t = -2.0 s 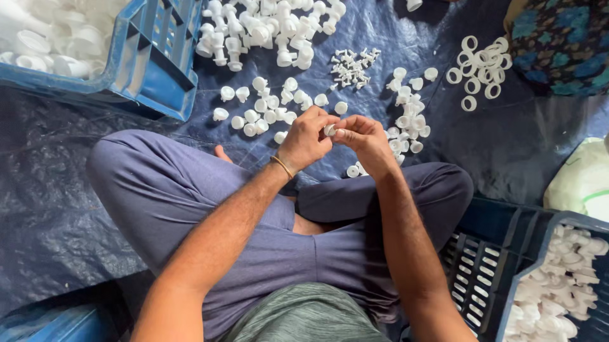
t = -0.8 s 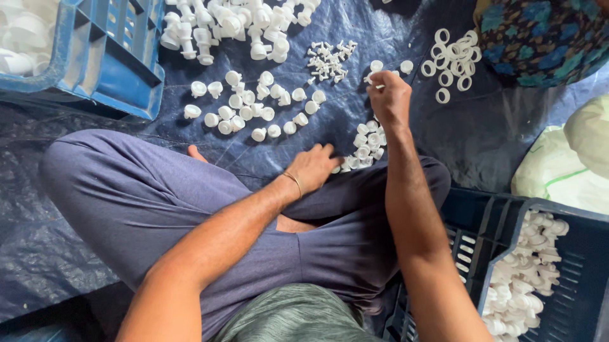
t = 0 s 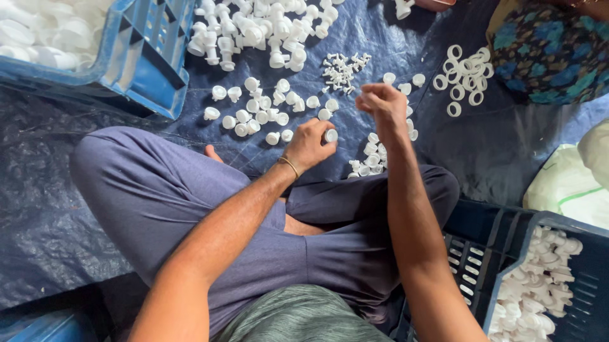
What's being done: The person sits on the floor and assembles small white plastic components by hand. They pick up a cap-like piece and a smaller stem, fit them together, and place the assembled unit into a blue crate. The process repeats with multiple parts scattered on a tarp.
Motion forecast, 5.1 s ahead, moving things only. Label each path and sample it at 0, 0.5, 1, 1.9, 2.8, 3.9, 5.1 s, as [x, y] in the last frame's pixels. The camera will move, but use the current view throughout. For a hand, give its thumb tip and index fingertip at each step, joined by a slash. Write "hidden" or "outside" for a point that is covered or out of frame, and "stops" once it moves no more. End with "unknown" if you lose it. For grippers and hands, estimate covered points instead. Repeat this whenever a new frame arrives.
white plastic cap: [330, 136] [331, 131] [328, 125] [340, 112] [352, 89] [357, 101] [299, 133]
left hand: [335, 140]/[334, 128] [334, 138]/[334, 123] [330, 131]/[333, 117] [337, 115]/[341, 108] [352, 98]/[356, 79] [359, 109]/[365, 92] [355, 150]/[349, 138]
right hand: [362, 88]/[360, 83] [345, 129]/[345, 125] [337, 129]/[333, 125] [342, 112]/[336, 109] [361, 97]/[356, 96] [369, 99]/[362, 100] [397, 114]/[395, 112]

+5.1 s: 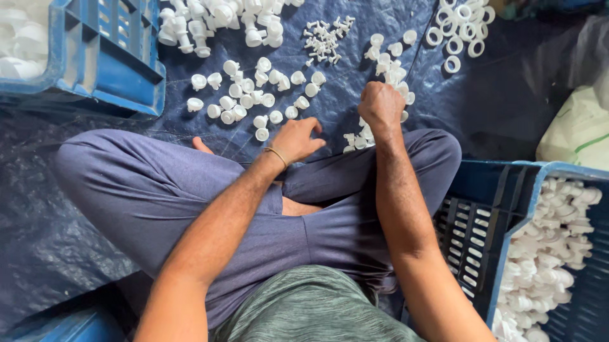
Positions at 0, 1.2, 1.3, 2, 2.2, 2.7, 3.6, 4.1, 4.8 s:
white plastic cap: hidden [320, 93] [322, 94] [313, 94] [313, 100] [289, 107] [249, 119] stops
white plastic cap: hidden hidden hidden hidden hidden hidden [320, 111] [321, 95] [326, 106]
left hand: [323, 142]/[317, 130] [327, 99]/[320, 80] [329, 98]/[321, 79] [319, 99]/[313, 75] [326, 104]/[316, 92] [259, 111]/[255, 107] [335, 116]/[331, 111] [333, 104]/[324, 73] [330, 112]/[330, 79]
right hand: [366, 99]/[364, 96] [334, 77]/[339, 68] [329, 94]/[333, 82] [321, 105]/[322, 86] [324, 99]/[324, 85] [384, 94]/[386, 90] [340, 55]/[347, 52] [350, 52]/[349, 53] [335, 100]/[332, 102]

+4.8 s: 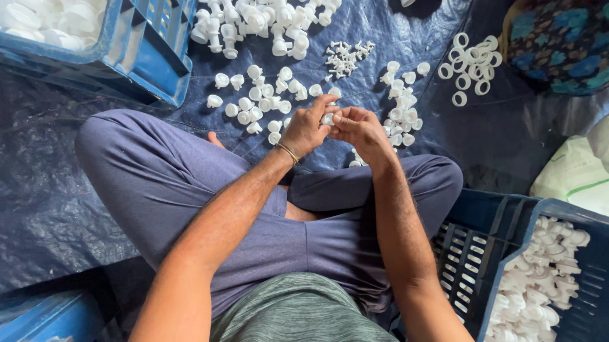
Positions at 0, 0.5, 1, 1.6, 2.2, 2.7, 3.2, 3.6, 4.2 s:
white plastic cap: [328, 120] [306, 135] [298, 138] [323, 122] [331, 116] [324, 121] [333, 120] [339, 120] [337, 115]
small white plastic stem: hidden hidden hidden hidden hidden [368, 90] [337, 119] hidden hidden
left hand: [331, 126]/[335, 96] [284, 58]/[279, 48] [308, 82]/[309, 78] [333, 129]/[333, 123] [333, 126]/[336, 114] [331, 129]/[331, 112] [336, 124]/[344, 111] [341, 124]/[349, 112] [343, 121]/[342, 108]
right hand: [337, 116]/[335, 117] [305, 133]/[313, 128] [376, 120]/[383, 113] [349, 79]/[350, 69] [348, 73]/[350, 68] [362, 89]/[362, 82] [345, 121]/[343, 120] [349, 120]/[347, 120] [345, 116]/[344, 112]

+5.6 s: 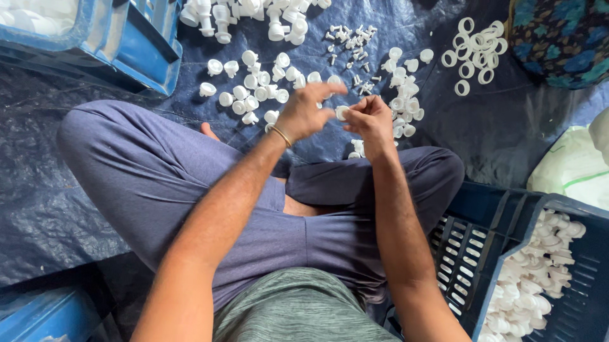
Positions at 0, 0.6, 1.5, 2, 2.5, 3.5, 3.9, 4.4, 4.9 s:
white plastic cap: [342, 112] [306, 123] stops
white plastic cap: hidden hidden hidden [345, 110] [338, 102] [330, 93] hidden hidden hidden
left hand: [333, 109]/[345, 88] [306, 68]/[306, 62] [346, 149]/[348, 148] [347, 117]/[339, 113] [342, 107]/[337, 94] [338, 92]/[332, 87] [318, 101]/[309, 98] [307, 94]/[302, 93] [359, 151]/[375, 144]
right hand: [346, 110]/[357, 108] [331, 114]/[338, 105] [366, 92]/[367, 87] [368, 89]/[367, 84] [345, 92]/[347, 88] [346, 99]/[339, 92] [363, 87]/[359, 83] [391, 89]/[389, 86] [367, 88]/[370, 86]

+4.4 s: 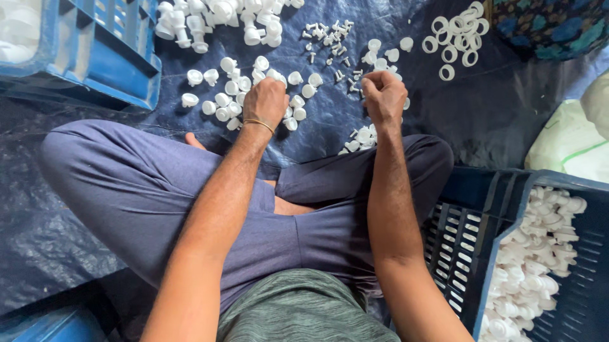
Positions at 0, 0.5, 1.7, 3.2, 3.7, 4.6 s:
white plastic cap: hidden hidden [326, 89] [317, 120] [319, 91] [312, 105]
left hand: [285, 93]/[280, 93] [343, 145]/[358, 136] [327, 92]/[331, 79] [318, 116]/[319, 110] [317, 89]/[324, 81] [309, 90]/[302, 87]
right hand: [366, 80]/[365, 78] [344, 82]/[348, 79] [334, 88]/[331, 84] [328, 127]/[329, 121] [328, 96]/[327, 94] [313, 105]/[315, 100]

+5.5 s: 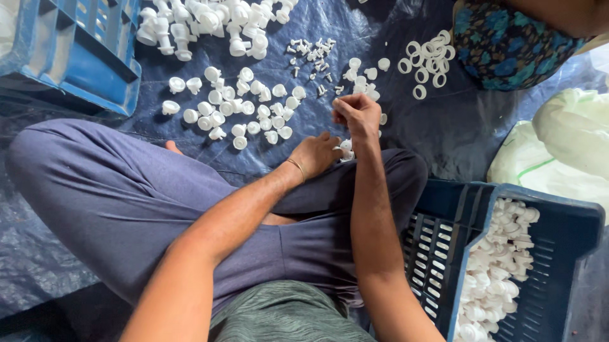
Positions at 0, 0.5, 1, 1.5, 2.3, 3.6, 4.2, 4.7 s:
white plastic cap: [344, 145] [311, 112] [310, 109] [310, 104] [312, 102] [304, 118] [297, 91] [297, 90]
small white plastic stem: hidden [320, 100] [305, 97] hidden hidden hidden hidden hidden
left hand: [333, 157]/[336, 156] [313, 118]/[310, 104] [309, 112]/[308, 93] [310, 105]/[306, 93] [310, 111]/[309, 91] [312, 125]/[314, 109] [304, 98]/[295, 93] [299, 87]/[301, 94]
right hand: [336, 100]/[340, 102] [325, 99]/[326, 93] [315, 102]/[315, 99] [320, 98]/[317, 95] [311, 104]/[313, 104] [341, 107]/[338, 102] [340, 101]/[345, 84] [335, 99]/[341, 78]

